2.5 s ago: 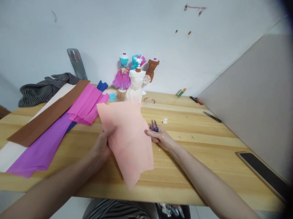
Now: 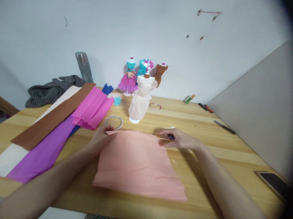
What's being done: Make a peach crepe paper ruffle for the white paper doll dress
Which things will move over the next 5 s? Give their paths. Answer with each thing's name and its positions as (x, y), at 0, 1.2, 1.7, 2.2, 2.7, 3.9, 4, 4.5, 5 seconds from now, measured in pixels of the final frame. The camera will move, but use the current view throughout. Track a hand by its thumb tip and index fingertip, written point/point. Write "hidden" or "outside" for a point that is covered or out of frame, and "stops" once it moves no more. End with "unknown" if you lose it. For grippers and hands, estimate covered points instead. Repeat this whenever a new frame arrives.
peach crepe paper sheet: (136, 164) (133, 153) (133, 155) (131, 155) (133, 153) (130, 153) (130, 153) (132, 153) (133, 153)
blue-handled thread snips: (168, 137) (172, 126) (175, 126) (171, 125) (170, 125) (167, 125) (167, 125) (170, 124) (170, 123)
left hand: (121, 133)/(115, 134) (113, 127)/(112, 126) (111, 128)/(110, 126) (110, 124)/(110, 127) (111, 125)/(111, 121) (109, 124)/(107, 127) stops
right hand: (163, 145)/(160, 140) (163, 129)/(166, 130) (165, 131)/(164, 129) (161, 128)/(164, 131) (160, 128)/(160, 125) (159, 130)/(163, 132) (159, 130)/(163, 132) (160, 128)/(165, 130) (161, 128)/(165, 130)

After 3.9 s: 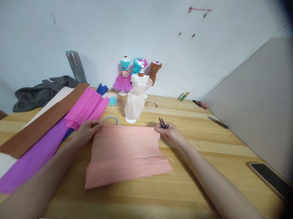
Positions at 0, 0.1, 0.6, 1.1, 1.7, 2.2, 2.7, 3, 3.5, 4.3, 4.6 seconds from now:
blue-handled thread snips: (163, 123) (163, 123) (165, 122) (166, 122) (165, 124) (166, 122) (174, 127) (170, 127) (166, 128) (164, 128) (163, 129)
left hand: (105, 126)/(102, 129) (105, 126)/(102, 129) (103, 124)/(101, 128) (103, 125)/(101, 128) (130, 123)/(134, 121) (152, 130)/(150, 132) (153, 129)/(150, 131) (154, 130)/(150, 131) (154, 131)/(152, 133) stops
right hand: (155, 129)/(159, 131) (155, 129)/(159, 130) (156, 127)/(161, 129) (157, 127)/(161, 128) (156, 128)/(160, 130) (166, 121)/(163, 128) (175, 129)/(171, 124) (173, 128)/(169, 123) (168, 130)/(165, 126) (165, 131)/(163, 126) (164, 132)/(161, 126)

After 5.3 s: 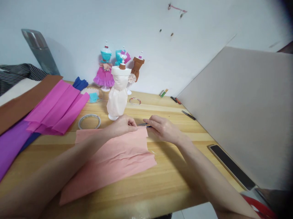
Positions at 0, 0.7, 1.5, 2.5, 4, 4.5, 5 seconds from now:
blue-handled thread snips: (145, 125) (144, 125) (142, 125) (146, 117) (146, 119) (146, 119) (134, 123)
left hand: (137, 129)/(136, 131) (140, 129)/(136, 131) (132, 132)/(134, 128) (121, 132)/(116, 131) (86, 130)/(81, 133) (86, 130)/(79, 133) (86, 130)/(82, 133)
right hand: (148, 127)/(144, 123) (148, 127)/(144, 123) (147, 127)/(143, 124) (135, 124)/(138, 124) (138, 123)/(143, 128) (138, 122)/(137, 121) (130, 127)/(133, 129)

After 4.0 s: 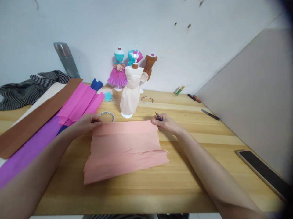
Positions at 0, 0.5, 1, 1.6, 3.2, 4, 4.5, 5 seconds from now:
peach crepe paper sheet: (125, 149) (124, 149) (125, 149) (127, 148) (127, 146) (130, 151) (132, 150) (133, 149)
blue-handled thread snips: (159, 117) (159, 117) (147, 121) (151, 121) (162, 119) (160, 124) (160, 123) (160, 121)
left hand: (102, 125)/(99, 128) (103, 125)/(97, 127) (103, 124)/(100, 127) (104, 124)/(95, 128) (101, 116)/(101, 121) (125, 127)/(121, 132) (104, 125)/(101, 128) (107, 126)/(106, 122)
right hand: (151, 121)/(156, 126) (150, 120)/(150, 119) (142, 124)/(146, 126) (145, 125)/(155, 125) (152, 126)/(157, 127) (150, 130)/(163, 129) (151, 129)/(161, 128) (151, 126)/(157, 128)

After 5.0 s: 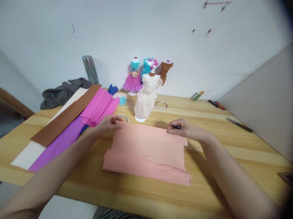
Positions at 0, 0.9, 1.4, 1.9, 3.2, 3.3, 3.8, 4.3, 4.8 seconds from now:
peach crepe paper sheet: (147, 151) (144, 150) (141, 147) (116, 124) (123, 149) stops
blue-handled thread snips: (176, 127) (175, 126) (174, 128) (165, 130) (163, 165) (166, 164) (171, 156) (171, 167) (173, 167)
left hand: (124, 127)/(122, 123) (120, 121)/(117, 124) (120, 116)/(115, 120) unknown
right hand: (167, 131)/(173, 134) (166, 131)/(171, 133) (164, 132)/(170, 136) (149, 139)/(155, 140) (152, 166)/(158, 172) (154, 164)/(162, 171) (173, 161)/(172, 163) (174, 171)/(170, 167) (175, 171)/(172, 168)

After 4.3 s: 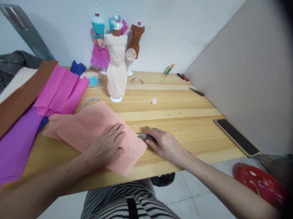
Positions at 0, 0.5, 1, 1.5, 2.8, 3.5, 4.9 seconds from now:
blue-handled thread snips: (146, 137) (148, 137) (152, 138) (153, 139) (150, 141) (146, 137) (156, 143)
left hand: (122, 145)/(123, 135) (122, 147)/(119, 143) (121, 146)/(125, 143) (118, 144)/(128, 141) (113, 147)/(129, 142) (116, 149)/(128, 141) (115, 149)/(131, 142)
right hand: (148, 139)/(146, 138) (149, 140)/(147, 138) (152, 140)/(150, 137) (153, 141)/(150, 140) (149, 143)/(147, 142) (145, 141)/(142, 136) (156, 146)/(151, 142)

